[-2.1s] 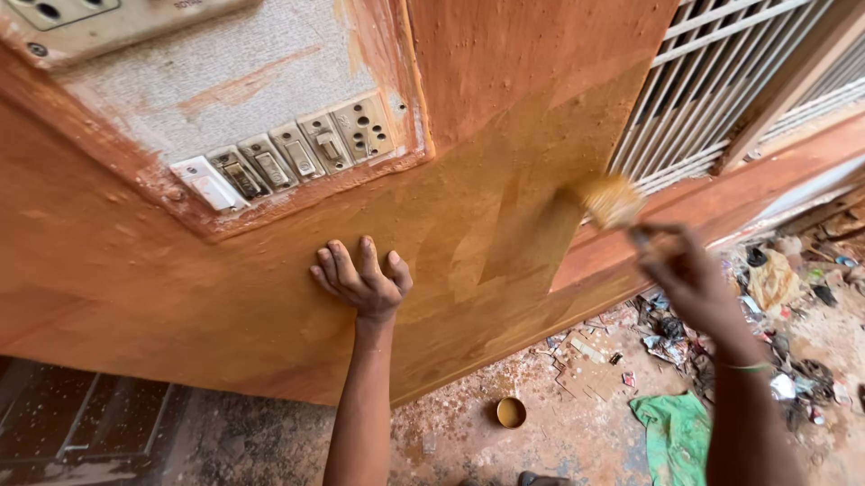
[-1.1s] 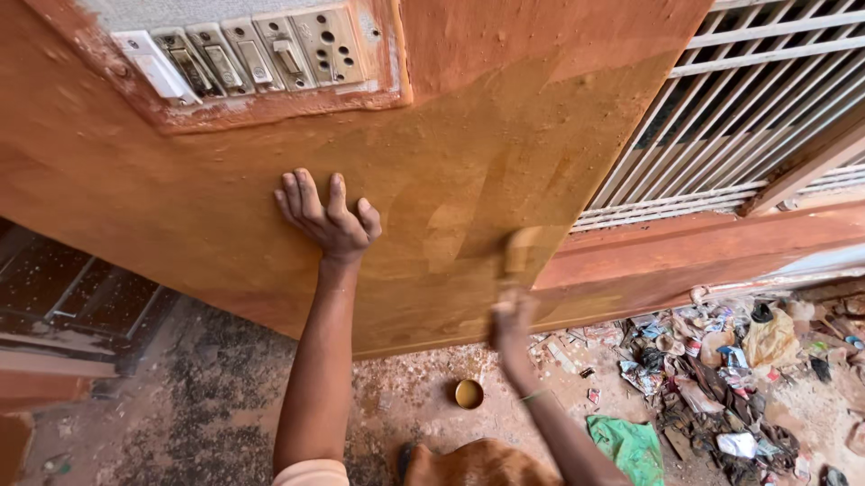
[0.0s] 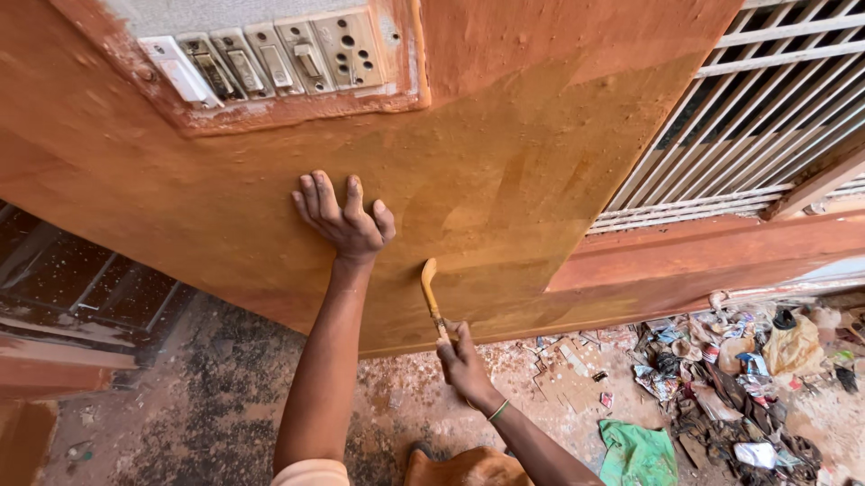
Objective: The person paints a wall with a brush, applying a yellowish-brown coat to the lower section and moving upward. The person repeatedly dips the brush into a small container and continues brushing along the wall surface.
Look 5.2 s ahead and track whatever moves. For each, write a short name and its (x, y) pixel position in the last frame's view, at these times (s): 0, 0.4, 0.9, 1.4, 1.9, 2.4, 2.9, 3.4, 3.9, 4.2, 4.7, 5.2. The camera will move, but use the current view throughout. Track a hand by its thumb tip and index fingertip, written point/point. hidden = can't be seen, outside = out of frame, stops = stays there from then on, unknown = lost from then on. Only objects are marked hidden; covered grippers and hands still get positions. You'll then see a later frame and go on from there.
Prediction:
wide paint brush: (434, 305) (611, 282) (457, 284) (604, 223) (634, 211) (640, 180) (620, 301) (419, 308) (659, 267) (410, 295) (658, 271) (381, 277)
left hand: (377, 203)/(353, 177) (376, 203)/(351, 177) (380, 203)/(356, 177) (384, 203)/(360, 176) (385, 207)/(364, 181) (387, 206)/(365, 179) (384, 206)/(362, 180) (383, 205)/(362, 179) (382, 207)/(361, 180) (375, 201)/(358, 175) (285, 230)/(242, 202) (288, 231)/(247, 204)
right hand: (446, 343)/(445, 335) (579, 309)/(588, 305) (477, 316)/(473, 324) (596, 266)/(591, 276) (640, 261)/(629, 253) (635, 245)/(640, 233) (600, 326)/(604, 318) (444, 345)/(441, 331) (633, 302)/(636, 299) (441, 328)/(436, 322) (641, 305)/(635, 309) (430, 308)/(415, 315)

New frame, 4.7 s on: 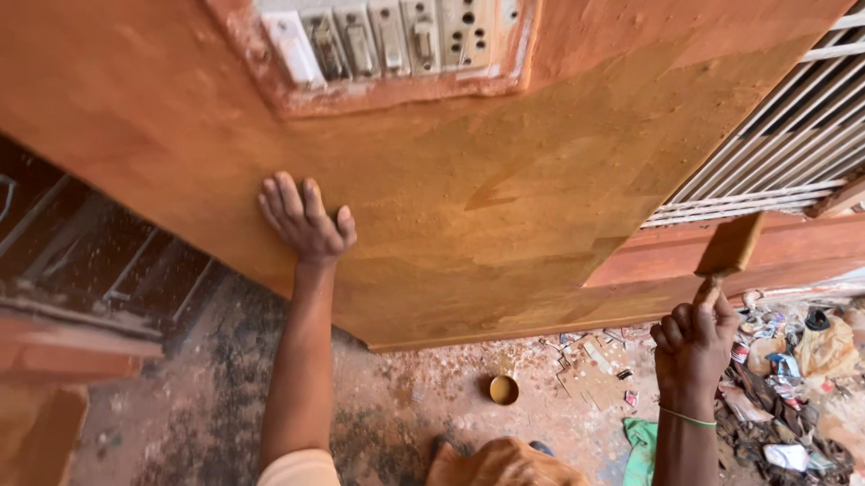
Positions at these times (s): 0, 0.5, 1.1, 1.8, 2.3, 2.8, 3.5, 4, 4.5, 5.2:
wide paint brush: (720, 263) (439, 260) (664, 179) (610, 166) (395, 249) (681, 239) (516, 261) (500, 269) (500, 286) (403, 298)
left hand: (344, 211)/(308, 181) (345, 213)/(310, 184) (338, 215)/(304, 185) (326, 201)/(297, 172) (313, 197)/(291, 165) (308, 191)/(284, 162) (313, 190)/(289, 163) (316, 189)/(292, 162) (309, 187)/(287, 158) (306, 186)/(285, 158)
right hand: (702, 297)/(695, 301) (488, 292)/(472, 299) (616, 241)/(640, 216) (591, 234)/(608, 213) (401, 291)/(401, 285) (628, 280)/(661, 258) (512, 301)/(520, 278) (490, 297)/(493, 291) (497, 324)/(506, 307) (411, 335)/(412, 315)

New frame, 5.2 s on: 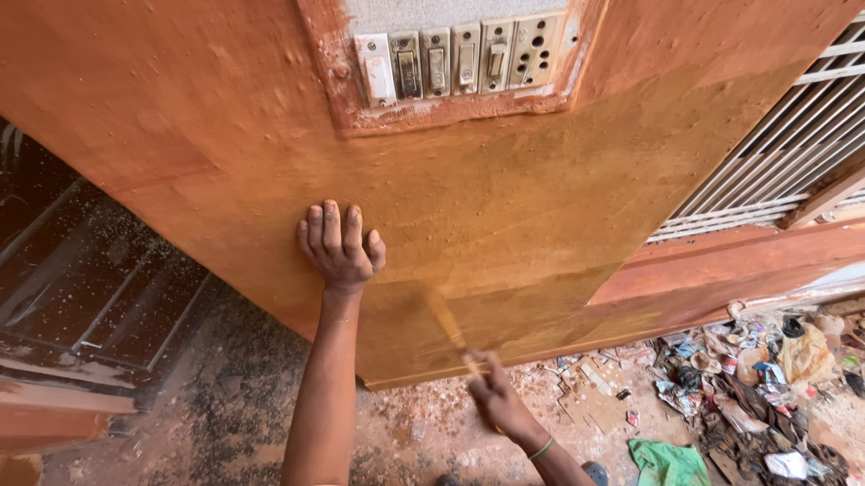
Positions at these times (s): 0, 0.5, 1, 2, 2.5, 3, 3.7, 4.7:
wide paint brush: (454, 336) (628, 299) (436, 335) (440, 325) (456, 270) (465, 280) (453, 338) (506, 313)
right hand: (469, 374)/(465, 353) (603, 333)/(618, 316) (461, 374)/(457, 352) (466, 366)/(455, 347) (470, 336)/(466, 305) (491, 342)/(480, 314) (459, 364)/(455, 347) (514, 343)/(507, 329)

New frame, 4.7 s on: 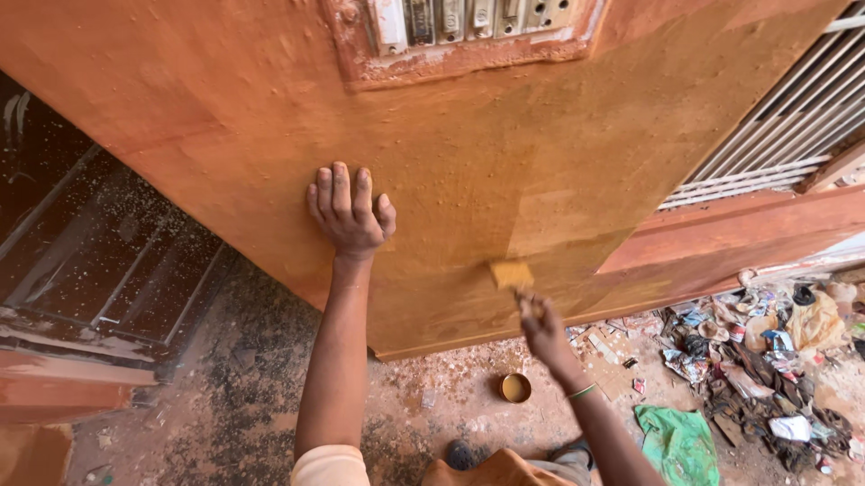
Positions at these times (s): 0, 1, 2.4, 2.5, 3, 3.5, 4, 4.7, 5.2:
wide paint brush: (515, 283) (551, 270) (735, 148) (684, 179) (671, 232) (603, 260) (697, 184) (623, 276) (751, 167)
left hand: (381, 198)/(362, 171) (377, 198)/(353, 172) (508, 189)/(491, 162) (509, 190)/(492, 162) (507, 188)/(490, 161) (505, 192)/(488, 165) (508, 190)/(492, 163) stops
right hand: (523, 313)/(516, 299) (555, 304)/(554, 296) (732, 240)/(731, 220) (694, 247)/(688, 236) (685, 280)/(678, 269) (625, 300)/(618, 293) (732, 259)/(735, 226) (632, 304)/(630, 297) (755, 241)/(760, 208)

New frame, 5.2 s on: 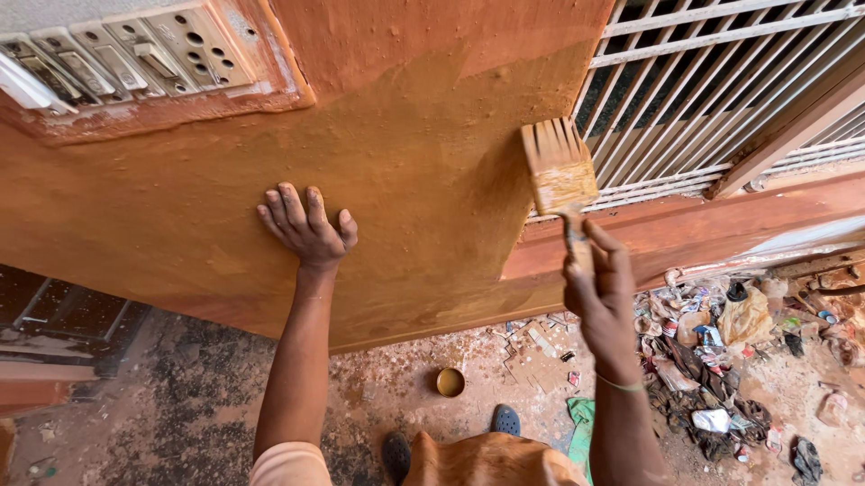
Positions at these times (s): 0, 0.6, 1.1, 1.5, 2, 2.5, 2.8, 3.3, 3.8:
wide paint brush: (565, 190) (477, 281) (439, 173) (379, 324) (262, 214) (281, 322) (185, 248) (241, 282) (186, 225)
left hand: (342, 212)/(309, 188) (345, 207)/(314, 181) (265, 229)/(225, 199) (145, 227)/(90, 202) (153, 237)/(105, 210) (142, 235)/(96, 209) (152, 232)/(110, 206) (150, 232)/(115, 206) (141, 231)/(99, 206)
right hand: (567, 267)/(575, 232) (484, 310)/(489, 294) (441, 263)/(448, 226) (382, 346)/(385, 328) (274, 309)/(282, 259) (285, 352)/(288, 330) (208, 307)/(209, 268) (251, 324)/(254, 293) (220, 294)/(219, 255)

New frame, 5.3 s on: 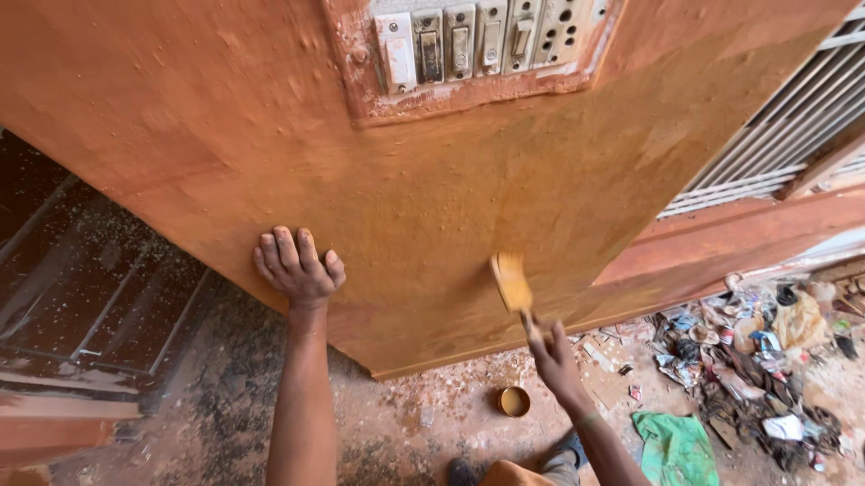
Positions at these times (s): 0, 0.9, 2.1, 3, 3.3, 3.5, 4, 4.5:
wide paint brush: (518, 296) (524, 280) (684, 236) (695, 208) (517, 203) (403, 274) (680, 213) (445, 284)
right hand: (538, 333)/(537, 317) (537, 326)/(536, 318) (679, 252)/(673, 273) (686, 236)/(680, 233) (514, 267)/(522, 263) (457, 309)/(448, 286) (670, 248)/(670, 250) (476, 324)/(471, 317)

